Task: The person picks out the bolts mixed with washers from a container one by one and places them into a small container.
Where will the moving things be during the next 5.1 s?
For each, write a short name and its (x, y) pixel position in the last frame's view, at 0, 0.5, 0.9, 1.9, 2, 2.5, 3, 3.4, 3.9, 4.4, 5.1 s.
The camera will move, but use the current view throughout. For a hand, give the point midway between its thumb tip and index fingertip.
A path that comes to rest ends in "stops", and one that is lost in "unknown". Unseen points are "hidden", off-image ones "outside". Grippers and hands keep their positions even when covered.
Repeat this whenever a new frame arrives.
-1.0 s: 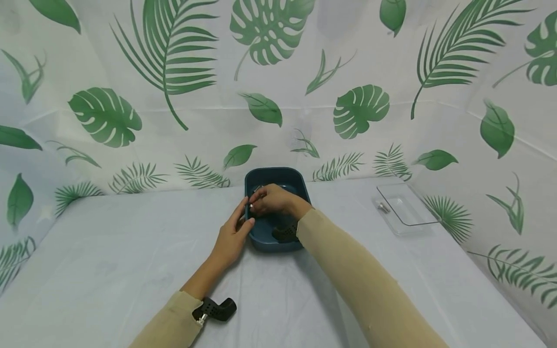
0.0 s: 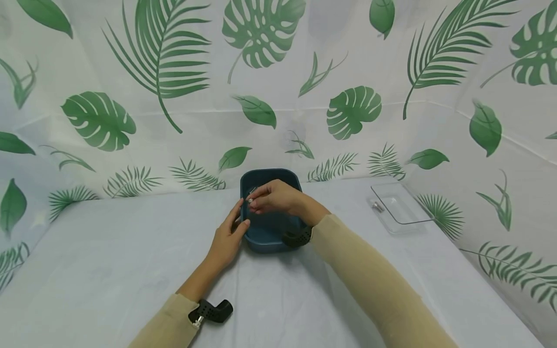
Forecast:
small silver bolt: (250, 201) (279, 194) (301, 189) (372, 182) (378, 184) (385, 199) (383, 203) (380, 208) (380, 208) hidden hidden
right hand: (259, 203) (288, 195) (310, 189) (380, 183) (384, 184) (393, 200) (391, 205) (392, 197) (367, 180) (333, 178) (300, 183)

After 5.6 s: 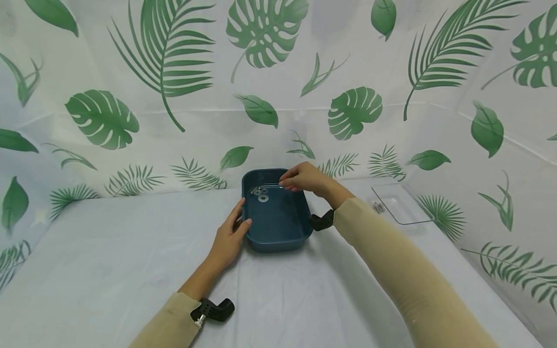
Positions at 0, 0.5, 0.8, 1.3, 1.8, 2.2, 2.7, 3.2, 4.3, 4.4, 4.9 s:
small silver bolt: hidden hidden hidden (251, 193) (249, 198) (247, 201) (248, 203) (256, 198) (321, 183) (330, 184) (361, 184)
right hand: (289, 182) (277, 184) (273, 186) (265, 189) (259, 193) (257, 198) (258, 199) (264, 196) (330, 184) (339, 183) (369, 182)

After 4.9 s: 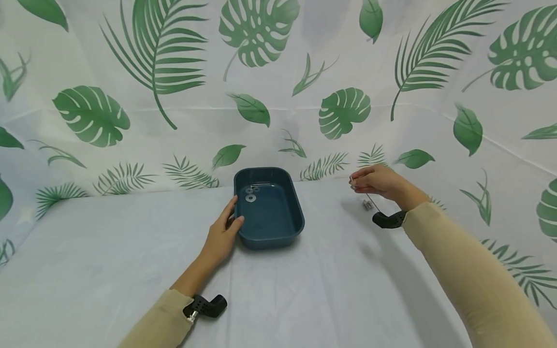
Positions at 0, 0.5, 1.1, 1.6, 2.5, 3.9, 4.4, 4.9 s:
small silver bolt: (351, 182) (375, 187) (376, 199) (373, 202) hidden hidden hidden hidden
right hand: (358, 180) (380, 186) (382, 197) (381, 201) (365, 177) (275, 173) (267, 178) (255, 178)

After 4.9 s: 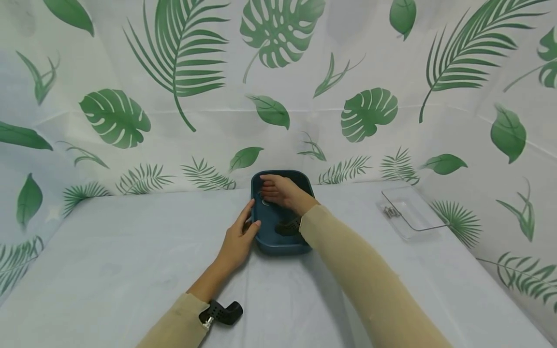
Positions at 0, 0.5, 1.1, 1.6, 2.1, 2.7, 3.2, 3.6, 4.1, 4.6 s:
small silver bolt: hidden hidden hidden hidden hidden hidden (258, 213) (269, 205) (302, 189) (353, 191)
right hand: (272, 180) (272, 181) (269, 194) (271, 202) (267, 209) (266, 211) (267, 209) (279, 204) (312, 188) (361, 189)

